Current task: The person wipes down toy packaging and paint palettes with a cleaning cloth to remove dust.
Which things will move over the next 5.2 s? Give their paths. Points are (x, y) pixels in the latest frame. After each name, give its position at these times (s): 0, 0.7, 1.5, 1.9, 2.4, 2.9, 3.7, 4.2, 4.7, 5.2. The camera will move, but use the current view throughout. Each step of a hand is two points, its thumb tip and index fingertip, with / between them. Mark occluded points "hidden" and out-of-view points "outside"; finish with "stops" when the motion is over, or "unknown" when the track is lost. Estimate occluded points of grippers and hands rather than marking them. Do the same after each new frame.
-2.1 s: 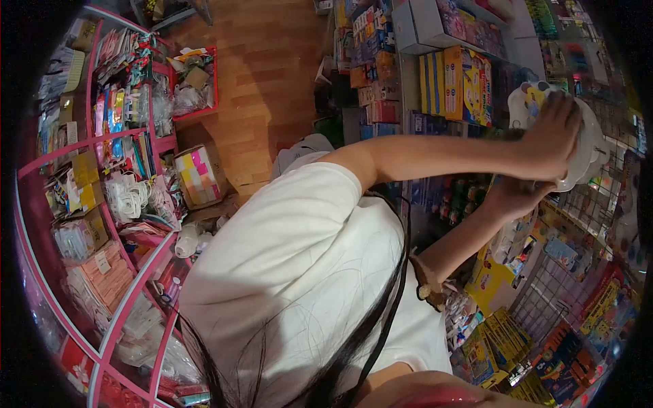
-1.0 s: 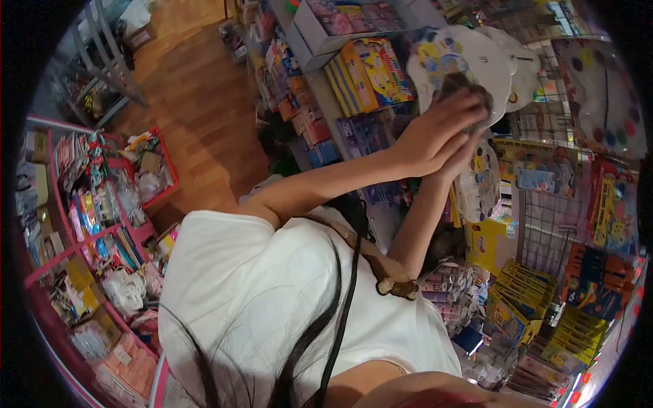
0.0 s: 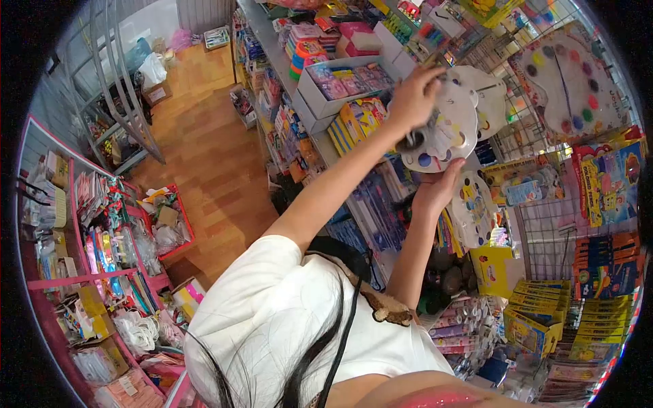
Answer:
gray cleaning cloth: (418, 117) (411, 111) (453, 142) (434, 133) (414, 124) (446, 118) (377, 154) (445, 207) (445, 226) (462, 218)
white paint palette with colorful label: (441, 122) (453, 131) (469, 130) (449, 144) (437, 128) (426, 116) (443, 124) (447, 122) stops
left hand: (439, 83)/(443, 70) (421, 94)/(422, 84) (458, 155)/(461, 129) (435, 94)/(425, 78) (431, 95)/(429, 79) (455, 135)/(466, 124) (364, 122)/(364, 116) (450, 198)/(455, 187) (465, 160)/(444, 117) (446, 146)/(438, 116)
right hand: (464, 161)/(456, 145) (460, 165)/(451, 152) (468, 161)/(458, 144) (464, 161)/(450, 143) (467, 158)/(460, 144) (468, 162)/(457, 143) (449, 164)/(449, 148) (427, 218)/(441, 207) (457, 237)/(458, 220) (488, 232)/(485, 208)

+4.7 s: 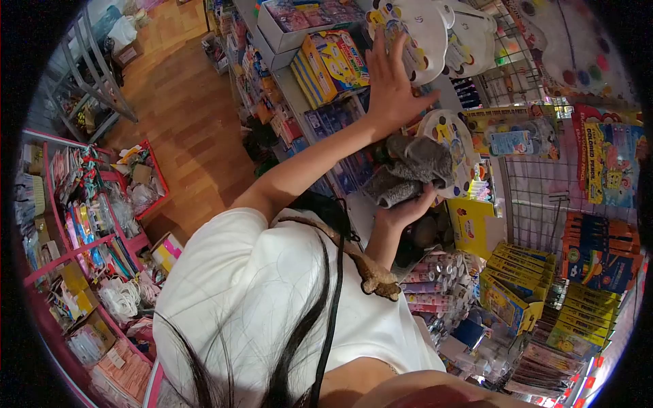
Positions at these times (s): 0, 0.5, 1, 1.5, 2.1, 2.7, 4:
gray cleaning cloth: (413, 168) (431, 160) (440, 38) (425, 61) (419, 69) (407, 69) (417, 54)
left hand: (438, 92)/(408, 36) (411, 71)/(401, 36) (415, 53)/(406, 24) (416, 50)/(410, 23) (414, 55)/(410, 27) (404, 44)/(405, 24) (408, 39)/(406, 21)
right hand: (427, 182)/(430, 163) (464, 181)/(462, 151) (438, 33)/(440, 29) (422, 60)/(425, 53) (413, 68)/(418, 59) (399, 74)/(412, 59) (407, 53)/(424, 40)

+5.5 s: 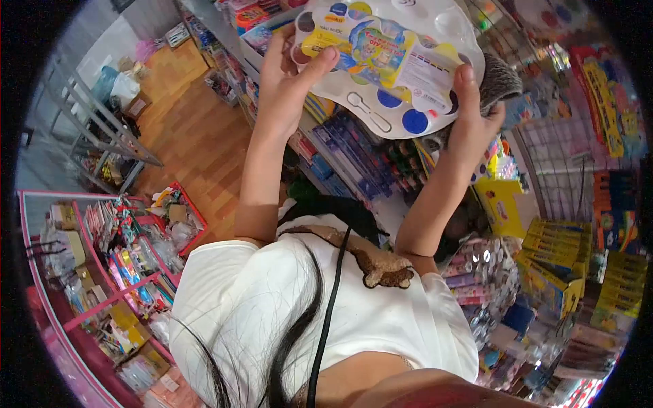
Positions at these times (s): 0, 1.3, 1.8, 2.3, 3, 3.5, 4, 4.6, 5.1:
gray cleaning cloth: (497, 84) (527, 237) (524, 226) (506, 198) (409, 96) (289, 62) (399, 52) (384, 32) (377, 44)
white paint palette with colorful label: (388, 61) (456, 130) stops
white paint palette with colorful label: hidden (425, 17) (419, 25) (371, 45) (364, 29) (375, 28) (372, 29) (365, 26) (389, 26)
left hand: (334, 50)/(313, 23) (405, 15)/(383, 19) (393, 19)/(394, 28) (336, 37)/(346, 36) (419, 108)/(413, 67) (273, 51)/(274, 52) (407, 63)/(404, 31) (400, 45)/(378, 11) (374, 36)/(354, 16)
right hand: (461, 66)/(469, 65) (551, 244)/(551, 240) (548, 233)/(547, 224) (535, 201)/(534, 190) (464, 123)/(427, 86) (408, 43)/(438, 32) (413, 59)/(401, 46) (422, 52)/(394, 36) (412, 48)/(393, 38)

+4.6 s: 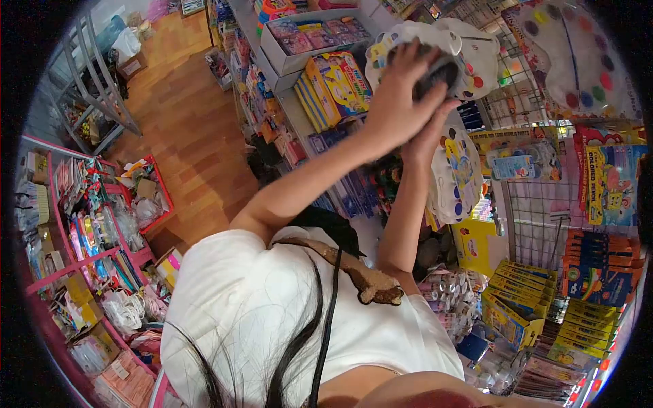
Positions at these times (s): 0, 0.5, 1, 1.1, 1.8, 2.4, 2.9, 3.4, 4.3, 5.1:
gray cleaning cloth: (431, 71) (414, 78) (402, 53) (408, 90) (408, 95) (386, 39) (361, 57) (354, 56) (307, 57) (413, 191)
white paint palette with colorful label: (408, 56) (431, 65) (422, 81) (423, 72) (421, 68) (406, 78) (414, 83) (411, 89) (410, 72) (448, 82)
left hand: (441, 89)/(432, 49) (416, 70)/(401, 43) (409, 47)/(393, 23) (415, 81)/(399, 49) (422, 85)/(399, 57) (402, 22)/(410, 17) (373, 39)/(383, 35) (371, 48)/(357, 33) (314, 40)/(298, 28) (432, 161)/(424, 96)
right hand: (456, 100)/(430, 74) (450, 95)/(430, 76) (460, 104)/(439, 89) (460, 101)/(440, 84) (453, 95)/(431, 76) (445, 93)/(424, 73) (460, 102)/(447, 90) (462, 108)/(441, 86) (434, 105)/(407, 86) (415, 196)/(438, 183)

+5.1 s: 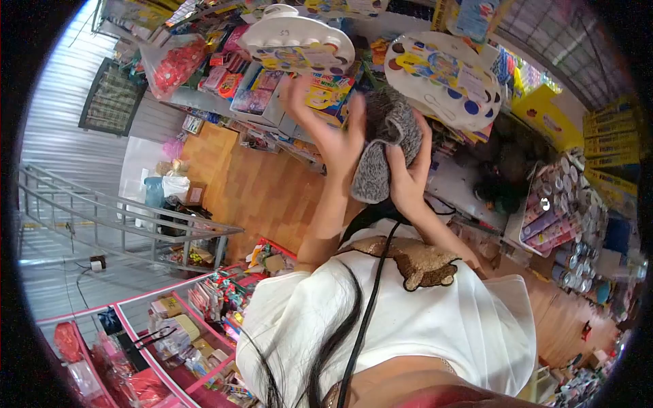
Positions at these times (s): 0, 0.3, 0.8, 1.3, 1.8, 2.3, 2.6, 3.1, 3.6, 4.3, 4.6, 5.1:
gray cleaning cloth: (386, 141) (411, 144) (436, 154) (369, 106) (307, 36) (292, 46) (293, 33) (307, 32) (318, 29) (320, 32) (291, 61) (316, 74)
white paint palette with colorful label: (297, 46) (324, 41) (315, 36) (314, 46) (312, 56) (308, 53) (310, 61) (315, 61) (311, 63) (306, 62) (308, 49) (292, 56)
left hand: (372, 102)/(298, 76) (373, 51)/(291, 51) (360, 46)/(295, 37) (310, 66)/(306, 49) (303, 67)/(298, 57) (286, 80)/(269, 59) (295, 67)/(269, 53) (293, 62)/(292, 49) (286, 64)/(291, 47) (276, 63)/(285, 42) (264, 68)/(282, 44) (272, 59)/(289, 39)
right hand: (390, 144)/(405, 111) (415, 148)/(434, 118) (441, 154)/(454, 126) (374, 107)/(374, 75) (302, 21)/(303, 13) (275, 44)/(290, 15) (285, 27)/(290, 16) (303, 21)/(303, 20) (306, 24)/(312, 22) (312, 28)/(322, 21) (286, 75)/(286, 36) (310, 69)/(317, 48)

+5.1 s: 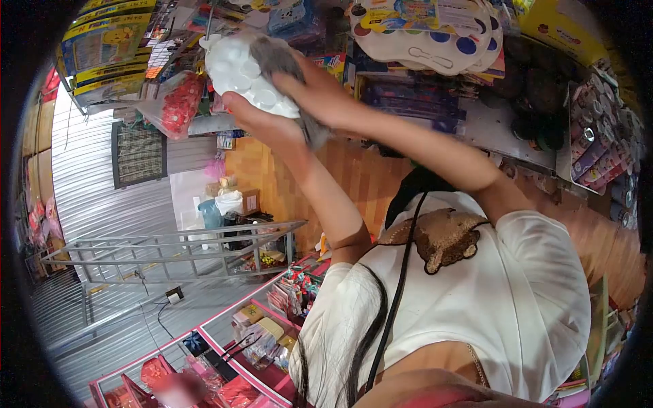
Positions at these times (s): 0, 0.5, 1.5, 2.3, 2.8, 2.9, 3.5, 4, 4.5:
gray cleaning cloth: (286, 76) (272, 50) (381, 117) (452, 134) (445, 143) (437, 131) (436, 139) (417, 149) (426, 143)
white paint palette with colorful label: (250, 73) (257, 78) (202, 71) (429, 21) stops
white paint palette with colorful label: outside outside outside outside outside outside outside (266, 1) outside
left hand: (221, 97)/(236, 62) (265, 84)/(240, 71) (229, 132)/(172, 88) (476, 71)/(478, 7) (472, 78)/(459, 13) (442, 39)/outside (259, 6)/outside (248, 31)/(256, 25) (266, 36)/(281, 15)
right hand: (274, 76)/(275, 51) (270, 58)/(277, 46) (381, 102)/(382, 96) (449, 112)/(435, 103) (431, 118)/(421, 108) (433, 119)/(423, 110) (438, 126)/(429, 117) (416, 136)/(408, 129) (427, 129)/(419, 120)

